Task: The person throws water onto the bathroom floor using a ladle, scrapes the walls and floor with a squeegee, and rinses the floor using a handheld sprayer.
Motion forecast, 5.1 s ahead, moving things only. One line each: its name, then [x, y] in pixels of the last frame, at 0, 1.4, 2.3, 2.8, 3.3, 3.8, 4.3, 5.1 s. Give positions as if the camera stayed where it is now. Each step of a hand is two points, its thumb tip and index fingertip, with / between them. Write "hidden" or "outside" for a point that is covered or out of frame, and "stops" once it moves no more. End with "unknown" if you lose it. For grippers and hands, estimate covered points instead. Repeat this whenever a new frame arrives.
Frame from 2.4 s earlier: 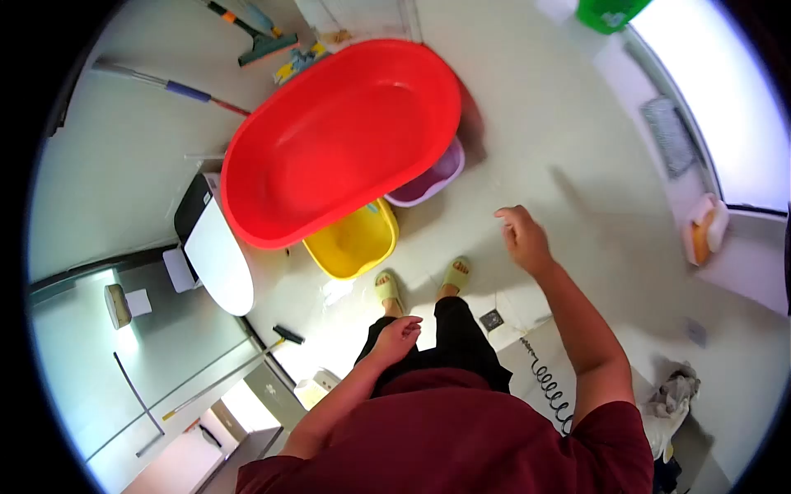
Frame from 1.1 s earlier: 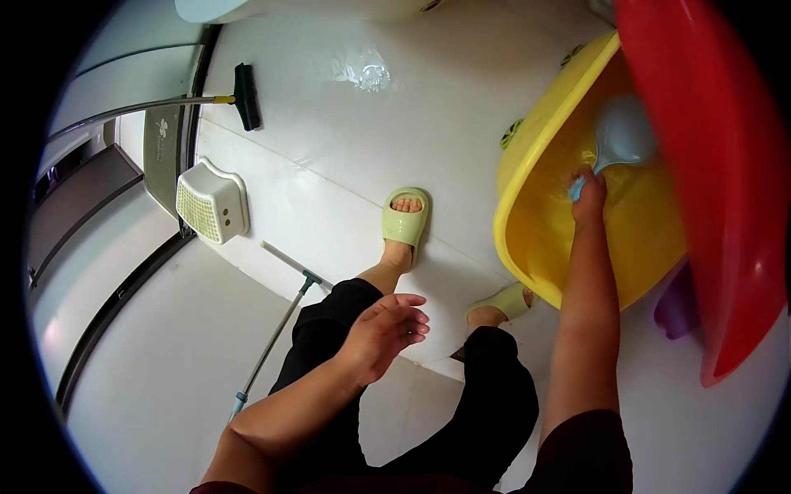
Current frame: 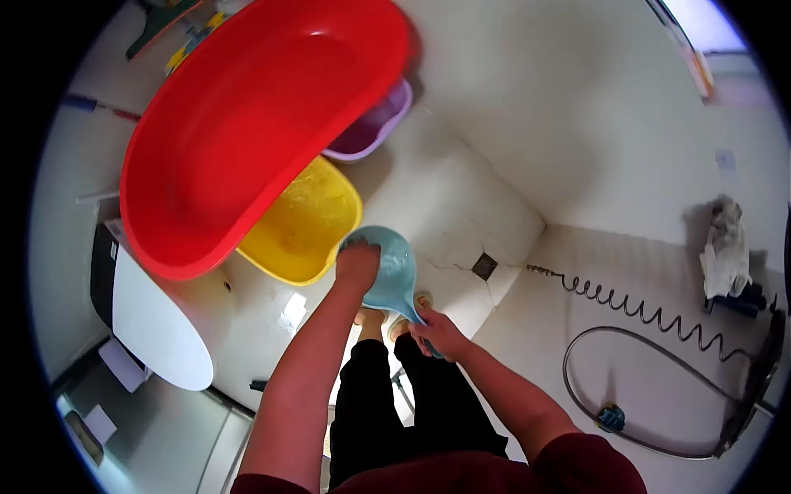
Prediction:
light blue plastic ladle: [388, 272] [574, 274] [576, 290] [417, 276] [287, 223] [291, 202] stops
long-handled floor brush with yellow grip: [257, 385] [257, 385] [257, 385] [257, 385] [257, 385] [257, 385] outside [391, 407]
left hand: [368, 258]/[370, 254] [451, 389]/[451, 375] [432, 393]/[438, 377] [422, 441]/[418, 438] [292, 290]/[290, 291] [341, 454]/[339, 448] outside outside
right hand: [411, 327]/[406, 323] [604, 300]/[597, 302] [615, 376]/[617, 362] [413, 419]/[422, 401] outside outside/[216, 489] outside outside

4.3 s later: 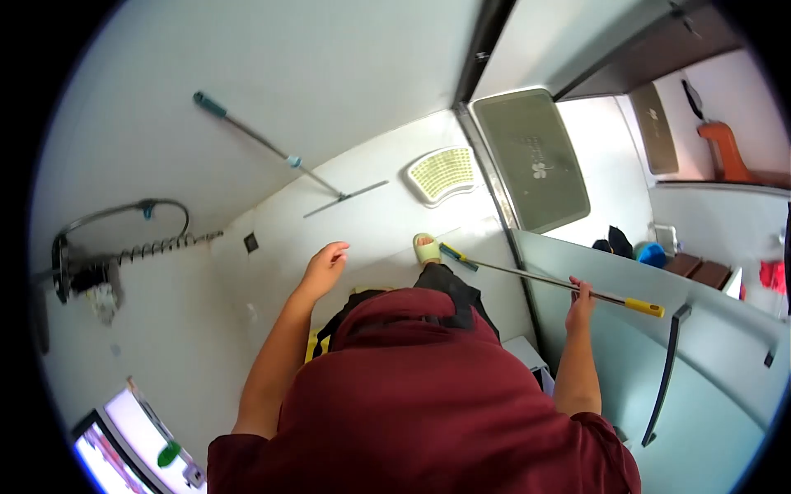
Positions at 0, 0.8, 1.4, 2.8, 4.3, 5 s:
long-handled floor brush with yellow grip: [548, 280] [220, 381] [192, 377] [214, 373] [242, 354] [230, 353]
left hand: [343, 258]/[346, 247] [198, 426]/[206, 424] [173, 409]/[179, 414] [209, 403]/[212, 406] [232, 359]/[239, 365] [234, 361]/[240, 366]
right hand: [581, 283]/[579, 280] [220, 378]/[232, 385] [194, 369]/[196, 374] [219, 369]/[216, 371] [245, 354]/[242, 354] [235, 353]/[232, 352]

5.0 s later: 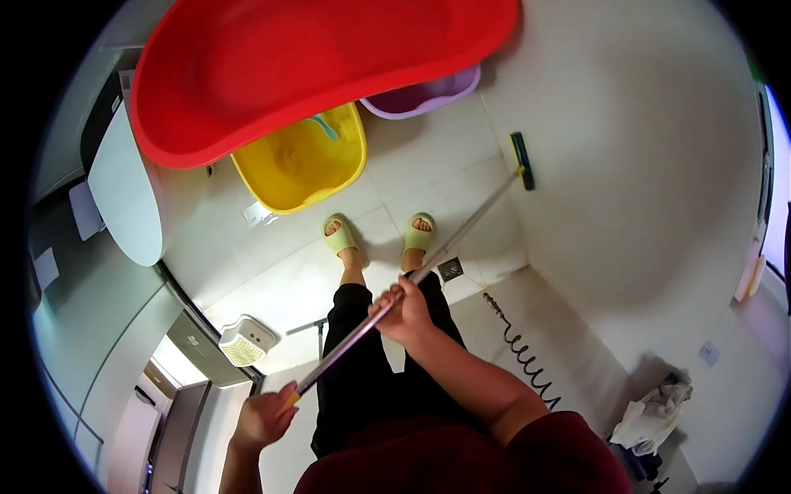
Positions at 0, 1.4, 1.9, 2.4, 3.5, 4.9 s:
long-handled floor brush with yellow grip: [414, 279] [486, 343] [486, 337] [470, 325] [508, 379] [484, 364]
left hand: [296, 410]/[294, 383] [430, 415]/[435, 395] [389, 437]/[392, 412] [323, 448]/[329, 425] [482, 445]/[480, 428] [449, 433]/[448, 423]
right hand: [400, 276]/[398, 291] [486, 319]/[482, 328] [468, 331]/[462, 338] [446, 357]/[440, 357] [510, 350]/[507, 360] [476, 355]/[480, 347]

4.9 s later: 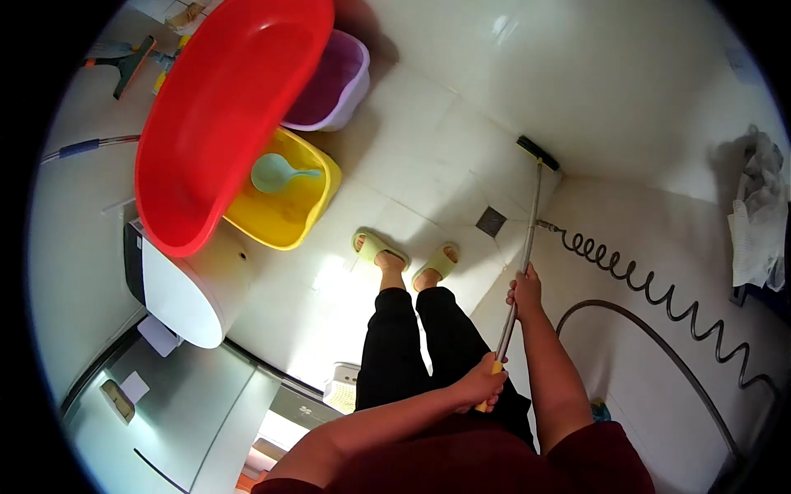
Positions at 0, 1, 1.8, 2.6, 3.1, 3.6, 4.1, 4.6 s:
long-handled floor brush with yellow grip: [523, 274] [420, 263] [417, 274] [511, 333] [544, 321] [545, 309] [546, 336] [570, 274]
left hand: [508, 375]/[507, 364] [366, 407]/[373, 390] [368, 380]/[377, 371] [430, 335]/[444, 318] [524, 327]/[526, 325] [515, 330]/[512, 333] [510, 379]/[515, 368] [545, 295]/[547, 281]
right hand: [518, 273]/[520, 262] [388, 297]/[412, 277] [411, 269]/[424, 255] [506, 364]/[494, 350] [522, 416]/[522, 397] [530, 388]/[524, 387] [496, 447]/[514, 419] [545, 337]/[548, 326]

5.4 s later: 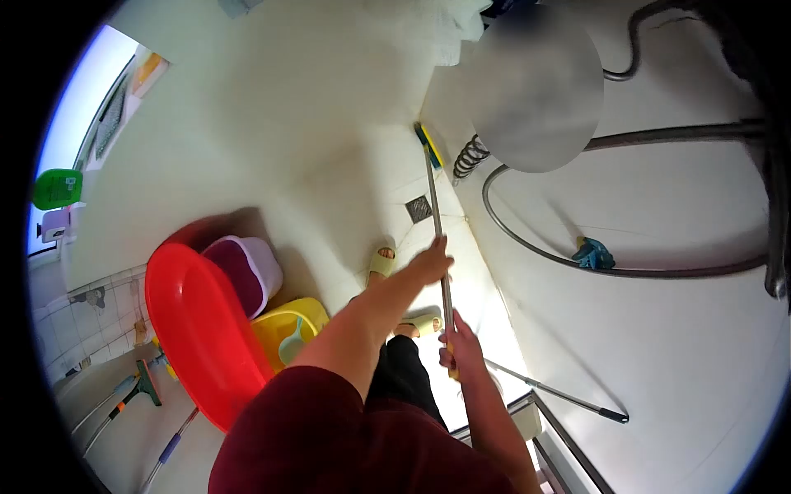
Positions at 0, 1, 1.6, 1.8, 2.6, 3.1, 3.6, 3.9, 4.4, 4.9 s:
long-handled floor brush with yellow grip: [442, 253] [440, 209] [436, 242] [443, 230] [456, 319] [467, 272] [496, 282] [483, 301] [482, 249] [472, 194]
left hand: [448, 284]/[444, 266] [452, 222]/[451, 215] [437, 262]/[439, 256] [444, 249]/[447, 237] [469, 325]/[464, 323] [466, 267]/[467, 267] [503, 299]/[503, 300] [505, 340]/[505, 349] [483, 239]/[485, 254] [472, 187]/[471, 190]
right hand: [449, 327]/[456, 312] [455, 253]/[444, 257] [443, 301]/[425, 305] [458, 288]/[438, 290] [498, 421]/[479, 420] [488, 375]/[469, 372] [524, 424]/[503, 417] [520, 450]/[520, 437] [521, 386]/[527, 349] [523, 262]/[516, 243]

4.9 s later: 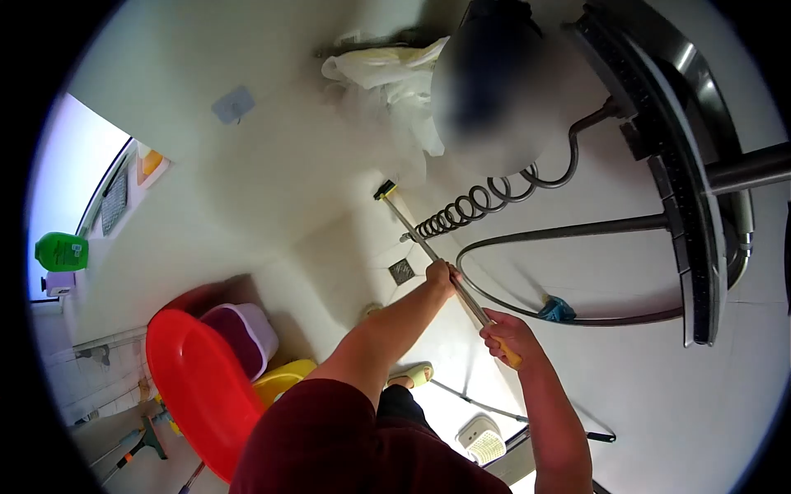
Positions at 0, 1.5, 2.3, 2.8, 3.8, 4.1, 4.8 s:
long-handled floor brush with yellow grip: [445, 272] [314, 287] [424, 328] [412, 305] [471, 389] [454, 396] [419, 401]
left hand: [446, 261]/[445, 264] [300, 319]/[306, 321] [455, 373]/[450, 370] [432, 337]/[425, 339] [481, 430]/[477, 430] [459, 434]/[456, 438] [423, 411]/[424, 417]
right hand: [490, 330]/[485, 313] [268, 347]/[284, 331] [447, 416]/[454, 430] [419, 368]/[431, 385] [480, 450]/[475, 453] [446, 455]/[438, 453] [420, 458]/[417, 460]

